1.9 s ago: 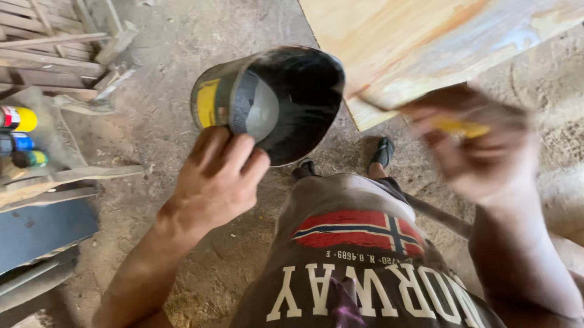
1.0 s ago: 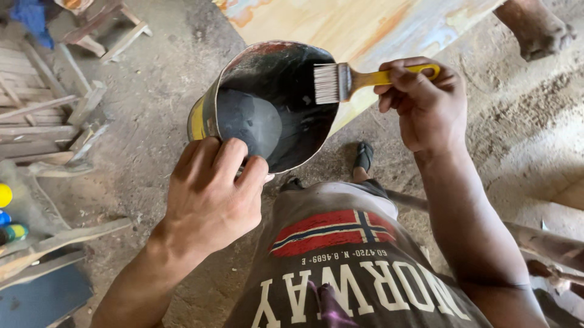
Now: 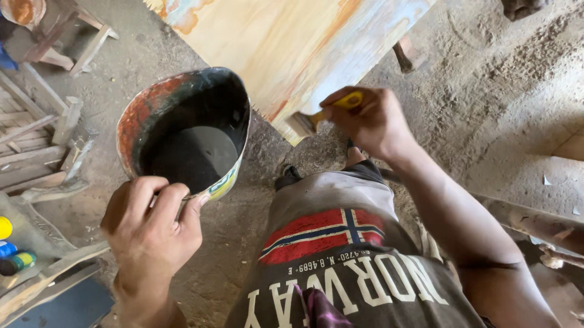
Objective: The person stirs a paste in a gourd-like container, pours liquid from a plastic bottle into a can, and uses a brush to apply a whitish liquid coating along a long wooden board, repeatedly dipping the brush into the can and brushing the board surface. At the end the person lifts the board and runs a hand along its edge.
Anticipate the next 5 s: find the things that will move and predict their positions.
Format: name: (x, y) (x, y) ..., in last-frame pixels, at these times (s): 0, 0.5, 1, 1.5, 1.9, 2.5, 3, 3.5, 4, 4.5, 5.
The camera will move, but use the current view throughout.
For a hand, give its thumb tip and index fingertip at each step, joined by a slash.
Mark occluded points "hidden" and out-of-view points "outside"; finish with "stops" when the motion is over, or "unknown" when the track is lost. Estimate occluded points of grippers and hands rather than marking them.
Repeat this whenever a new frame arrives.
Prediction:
green and yellow can: (185, 137) (173, 135) (168, 132) (158, 132) (143, 141) (139, 145) (142, 156) (163, 153) (139, 152) (135, 150) (121, 182)
yellow-handled paintbrush: (324, 113) (327, 150) (378, 117) outside (292, 147) (320, 124) (290, 140) (292, 140) (340, 99) outside outside
left hand: (196, 199)/(185, 192) (186, 197)/(170, 191) (179, 195)/(161, 195) (175, 196)/(154, 198) (169, 205)/(144, 205) (164, 206)/(144, 208) (170, 209)/(150, 209) (184, 206)/(167, 206) (167, 216)/(143, 215) (157, 235)/(136, 232) (143, 264)/(128, 257)
right hand: (352, 90)/(340, 96) (348, 147)/(345, 151) (384, 116)/(383, 116) outside/(443, 15) (309, 145)/(303, 143) (312, 128)/(311, 127) (293, 160)/(296, 153) (294, 155)/(291, 144) (358, 86)/(354, 79) outside outside

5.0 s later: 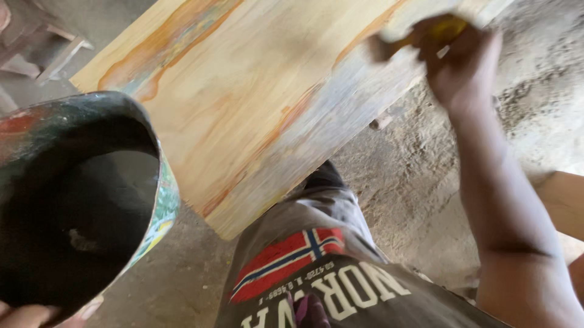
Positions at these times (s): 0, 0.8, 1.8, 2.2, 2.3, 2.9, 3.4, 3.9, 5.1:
green and yellow can: (82, 202) (99, 142) (340, 65) (380, 61) (383, 55) (348, 117) (335, 174) (332, 179) (361, 115)
yellow-handled paintbrush: (411, 40) (383, 140) (353, 59) outside outside outside outside outside outside
left hand: (97, 291)/(80, 285) (109, 239)/(92, 233) (355, 162)/(362, 151) (388, 148)/(387, 149) (393, 147)/(394, 148) (388, 187)/(394, 184) (390, 221)/(390, 225) (382, 221)/(376, 227) (420, 181)/(417, 178)
right hand: (412, 31)/(408, 43) (390, 137)/(388, 131) (380, 53)/(368, 52) outside outside outside outside outside outside

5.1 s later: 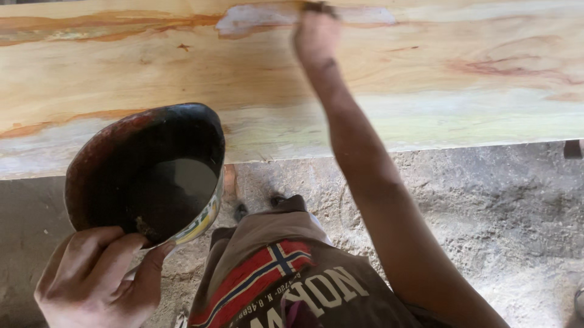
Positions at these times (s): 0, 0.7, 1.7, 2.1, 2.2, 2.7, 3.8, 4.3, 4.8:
green and yellow can: (146, 176) (228, 121) (436, 56) (480, 14) (490, 2) (465, 13) (517, 12) (572, 7) (580, 20)
yellow-handled paintbrush: (315, 9) (390, 0) (500, 1) (562, 1) outside outside (533, 6) (565, 5) outside
left hand: (158, 249)/(135, 242) (213, 192)/(213, 183) (411, 123)/(421, 109) (449, 79)/(454, 66) (458, 70)/(463, 56) (443, 76)/(451, 69) (491, 76)/(506, 63) (542, 68)/(560, 55) (554, 79)/(571, 66)
right hand: (311, 11)/(314, 7) outside (410, 77)/(407, 80) outside outside (532, 4)/(525, 10) (543, 3)/(538, 6) (574, 5)/(570, 4) outside

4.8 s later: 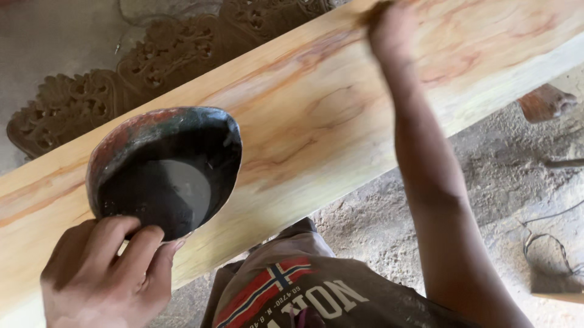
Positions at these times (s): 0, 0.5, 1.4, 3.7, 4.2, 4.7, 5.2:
green and yellow can: (165, 173) (223, 159) (410, 26) (423, 62) (391, 208) (409, 265) (417, 226)
yellow-handled paintbrush: (374, 15) (267, 176) outside hidden (395, 204) (431, 226) (486, 96)
left hand: (166, 244)/(156, 238) (236, 222)/(235, 212) (397, 105)/(398, 97) (431, 125)/(436, 121) (413, 272)/(415, 272) (433, 317)/(435, 319) (426, 276)/(428, 286)
right hand: (371, 9)/(371, 10) (294, 176)/(273, 175) outside outside (418, 203)/(405, 206) (448, 219)/(432, 219) (499, 86)/(495, 87)

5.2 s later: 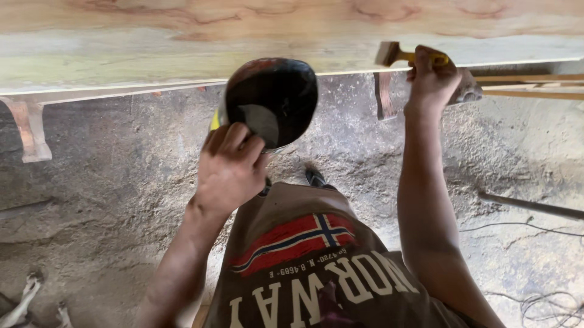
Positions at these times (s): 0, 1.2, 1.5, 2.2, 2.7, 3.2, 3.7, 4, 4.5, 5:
green and yellow can: (268, 105) (277, 132) (286, 132) (308, 131) (371, 110) (390, 117) (376, 117) (383, 121) (398, 127) (421, 127)
yellow-handled paintbrush: (409, 56) (367, 48) (465, 36) (446, 72) (430, 103) (459, 63) (554, 63) (432, 65) (566, 52) (581, 58)
left hand: (261, 151)/(254, 153) (273, 167)/(269, 167) (277, 165)/(276, 165) (315, 172)/(313, 167) (359, 151)/(354, 142) (376, 153)/(370, 143) (364, 152)/(360, 148) (369, 155)/(367, 150) (384, 160)/(380, 154) (404, 163)/(403, 157)
right hand: (421, 50)/(419, 51) (373, 39)/(365, 42) (459, 26)/(452, 39) (318, 145)/(318, 146) (449, 97)/(440, 97) (460, 59)/(446, 61) (569, 47)/(550, 56) (455, 54)/(441, 58) (576, 40)/(559, 47) outside

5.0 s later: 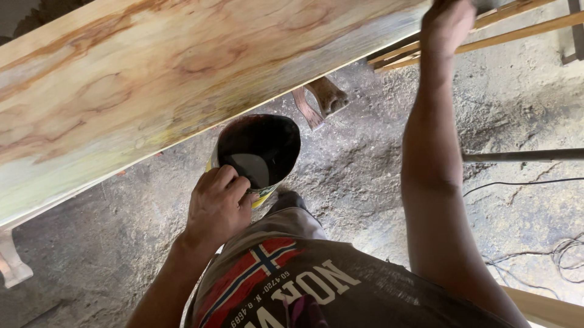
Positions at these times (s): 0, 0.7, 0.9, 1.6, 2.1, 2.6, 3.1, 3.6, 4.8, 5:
green and yellow can: (255, 158) (260, 157) (268, 152) (263, 153) (208, 178) (168, 197) (93, 236) (35, 273) (51, 273) (58, 275)
yellow-handled paintbrush: (408, 23) (436, 19) (384, 48) (396, 50) (242, 168) (204, 166) (147, 145) (226, 112) (92, 203) (129, 170)
left hand: (255, 195)/(244, 193) (259, 193)/(250, 190) (266, 188)/(257, 184) (261, 190)/(251, 190) (224, 215)/(224, 209) (190, 226)/(186, 221) (108, 262)/(101, 262) (54, 299)/(40, 305) (71, 297)/(56, 304) (76, 297)/(63, 304)
right hand: outside/(421, 5) (428, 21)/(412, 28) (407, 30)/(396, 31) (410, 47)/(405, 45) (256, 171)/(250, 170) (211, 163)/(205, 160) (145, 139)/(141, 134) (228, 102)/(226, 112) (100, 197)/(91, 198) (128, 169)/(122, 174)

